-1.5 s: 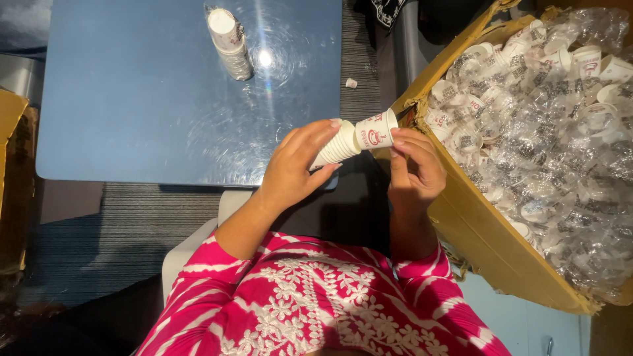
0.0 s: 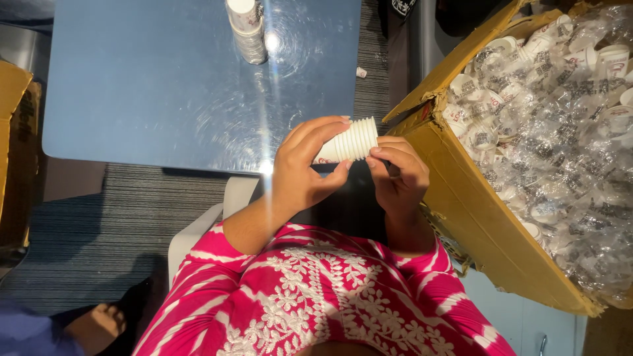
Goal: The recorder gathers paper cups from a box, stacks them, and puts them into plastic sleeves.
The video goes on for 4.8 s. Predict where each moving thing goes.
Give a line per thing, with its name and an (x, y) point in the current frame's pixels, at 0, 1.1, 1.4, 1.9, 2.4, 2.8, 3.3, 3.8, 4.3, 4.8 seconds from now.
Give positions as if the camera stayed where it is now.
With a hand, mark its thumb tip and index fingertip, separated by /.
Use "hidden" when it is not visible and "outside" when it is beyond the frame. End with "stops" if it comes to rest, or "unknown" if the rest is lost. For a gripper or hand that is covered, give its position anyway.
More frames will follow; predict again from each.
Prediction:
stack of white paper cups: (346, 141) (346, 144) (344, 146) (339, 149) (341, 151) (343, 149) (372, 152) (365, 152) (353, 139) (358, 151)
white printed paper cup: hidden hidden hidden hidden hidden hidden hidden hidden (443, 106) (372, 148)
left hand: (346, 161)/(345, 127) (353, 160)/(343, 130) (353, 160)/(341, 130) (351, 159)/(351, 122) (348, 163)/(351, 127) (351, 162)/(352, 127) (377, 171)/(380, 118) (366, 170)/(376, 132) (359, 158)/(361, 117) (353, 173)/(365, 133)
right hand: (368, 155)/(377, 150) (364, 166)/(399, 146) (362, 167)/(394, 148) (356, 164)/(374, 149) (494, 79)/(518, 65) (456, 84)/(462, 77) (393, 138)/(394, 130) (463, 109)/(469, 99) (448, 128)/(466, 107) (378, 179)/(366, 163)

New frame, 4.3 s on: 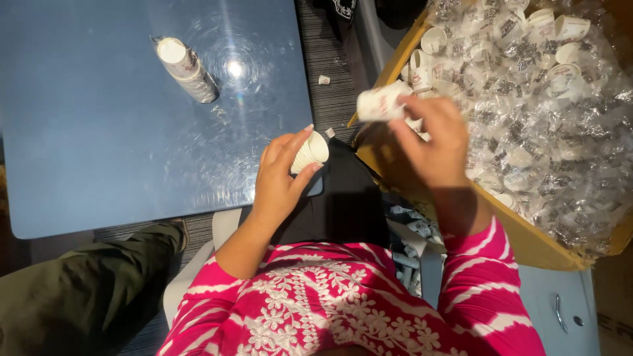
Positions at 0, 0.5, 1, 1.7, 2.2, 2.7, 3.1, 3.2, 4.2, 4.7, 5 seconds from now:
stack of white paper cups: (309, 152) (314, 163) (284, 92) (307, 107) (299, 102) (306, 113) (314, 122) (312, 121) (308, 116) stops
white printed paper cup: (383, 103) (323, 158) hidden hidden hidden hidden hidden hidden hidden hidden hidden
white printed paper cup: hidden hidden (415, 59) (312, 95) hidden hidden hidden hidden hidden hidden hidden
white printed paper cup: hidden hidden hidden hidden (417, 61) (377, 71) (327, 104) (318, 112) hidden hidden hidden
left hand: (320, 168)/(309, 131) (319, 183)/(317, 144) (294, 101)/(266, 71) (321, 126)/(294, 88) (312, 118)/(295, 88) (318, 129)/(293, 83) (323, 144)/(313, 103) (322, 141)/(315, 106) (317, 133)/(309, 98) (319, 130)/(311, 92) (320, 130)/(311, 92)
right hand: (394, 122)/(403, 99) (338, 186)/(320, 173) (419, 66)/(413, 57) (330, 112)/(322, 98) (417, 86)/(419, 71) (394, 76)/(395, 69) (343, 122)/(335, 107) (333, 138)/(322, 124) (331, 322)/(321, 326) (409, 94)/(409, 91) (413, 101)/(408, 86)

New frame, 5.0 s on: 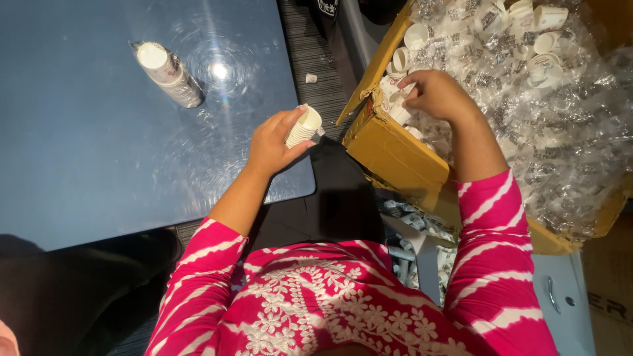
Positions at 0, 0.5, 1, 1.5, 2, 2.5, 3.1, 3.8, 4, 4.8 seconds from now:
white printed paper cup: (404, 91) (320, 106) hidden hidden hidden hidden hidden hidden hidden hidden
white printed paper cup: hidden hidden (413, 36) (450, 28) (461, 83) (362, 92) (308, 120) hidden hidden hidden
white printed paper cup: hidden hidden hidden hidden hidden hidden hidden (417, 55) (372, 78) hidden
left hand: (314, 142)/(303, 106) (316, 144)/(292, 99) (315, 143)/(300, 106) (314, 143)/(301, 102) (315, 143)/(303, 103) (318, 147)/(302, 104) (317, 146)/(303, 108) (318, 147)/(302, 102) (318, 149)/(299, 99) (311, 137)/(289, 95)
right hand: (405, 108)/(400, 93) (331, 115)/(333, 86) (411, 51)/(401, 42) (464, 38)/(458, 30) (480, 71)/(487, 67) (384, 97)/(388, 97) (405, 83)/(402, 76) (426, 55)/(424, 47) (393, 73)/(393, 60) (456, 54)/(455, 40)

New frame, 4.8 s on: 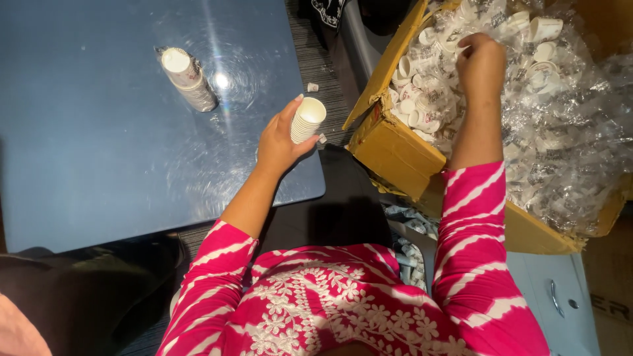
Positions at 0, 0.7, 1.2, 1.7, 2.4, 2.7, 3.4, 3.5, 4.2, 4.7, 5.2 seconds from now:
stack of white paper cups: (307, 120) (305, 115) (304, 119) (308, 123) (303, 127) (299, 121) (298, 125) (301, 125) (303, 129) (300, 128) (309, 136)
white printed paper cup: hidden hidden hidden (430, 74) (308, 115) hidden hidden hidden hidden hidden hidden
left hand: (319, 138)/(297, 97) (320, 139)/(290, 91) (317, 142)/(286, 92) (318, 145)/(300, 98) (315, 145)/(296, 103) (313, 142)/(288, 104) (312, 145)/(288, 106) (314, 145)/(290, 106) (315, 147)/(292, 108) (314, 145)/(281, 102) (319, 154)/(310, 120)
right hand: (460, 56)/(458, 43) (413, 73)/(416, 60) (399, 110)/(398, 97) (449, 74)/(430, 47) (302, 131)/(316, 116) (430, 88)/(431, 77) (423, 136)/(417, 116) (422, 139)/(413, 124) (448, 78)/(461, 51) (480, 55)/(486, 46) (508, 30)/(511, 30)

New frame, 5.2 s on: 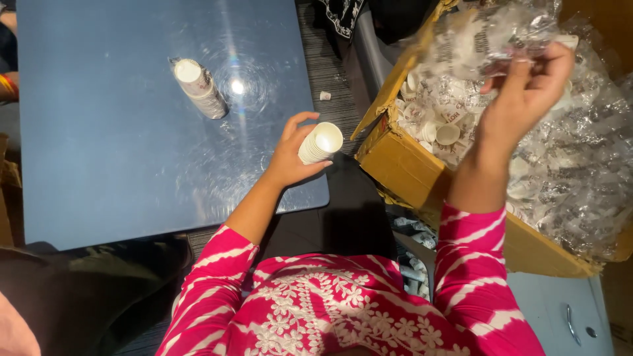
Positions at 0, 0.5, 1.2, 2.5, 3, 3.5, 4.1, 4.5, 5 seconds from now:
stack of white paper cups: (319, 143) (242, 139) (332, 115) (296, 137) (269, 147) (256, 155) (278, 159) (273, 179) (285, 171)
clear plastic sleeve: (485, 44) (275, 95) (266, 156) (265, 170) (263, 174) (256, 150) (277, 156) (272, 175) (285, 171)
left hand: (328, 161)/(321, 128) (275, 151)/(255, 127) (257, 150)/(244, 137) (293, 174)/(272, 141) (292, 169)/(263, 130) (292, 166)/(253, 117) (307, 177)/(280, 158) (276, 165)/(271, 165) (255, 140)/(248, 119)
right hand: (519, 50)/(522, 50) (324, 122)/(351, 79) (318, 146)/(390, 83) (291, 171)/(328, 123) (289, 181)/(284, 134) (294, 143)/(284, 134) (302, 127)/(301, 123) (284, 159)/(283, 133) (280, 110)/(279, 111)

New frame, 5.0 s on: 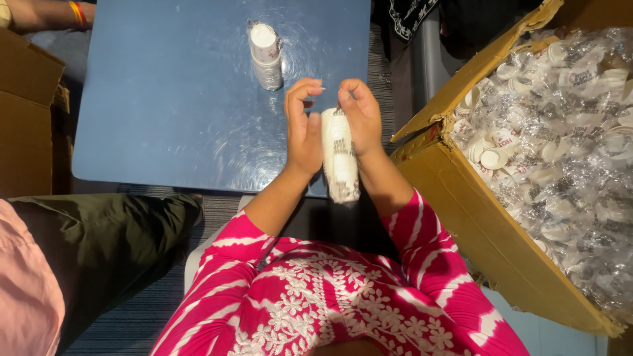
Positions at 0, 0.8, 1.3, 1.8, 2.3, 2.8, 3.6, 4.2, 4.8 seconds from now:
stack of white paper cups: (339, 155) (337, 63) (305, 45) (307, 48) (316, 46) stops
clear plastic sleeve: (339, 155) (337, 61) (304, 44) (307, 48) (315, 46) stops
white printed paper cup: hidden hidden hidden hidden hidden hidden (544, 146) (437, 122) (455, 132)
white printed paper cup: hidden hidden hidden hidden hidden hidden hidden (502, 136) (479, 131)
left hand: (320, 117)/(316, 95) (295, 85)/(243, 39) (285, 73)/(272, 40) (290, 79)/(266, 35) (270, 67)/(235, 24) (206, 57)/(192, 39) (430, 155)/(438, 137) (444, 138)/(438, 112) (451, 146)/(463, 111)
right hand: (344, 92)/(342, 94) (316, 94)/(334, 68) (293, 76)/(308, 49) (295, 82)/(313, 46) (333, 92)/(350, 59) (520, 134)/(518, 125) (523, 148)/(542, 135) (496, 145)/(497, 143) (488, 151)/(494, 146)

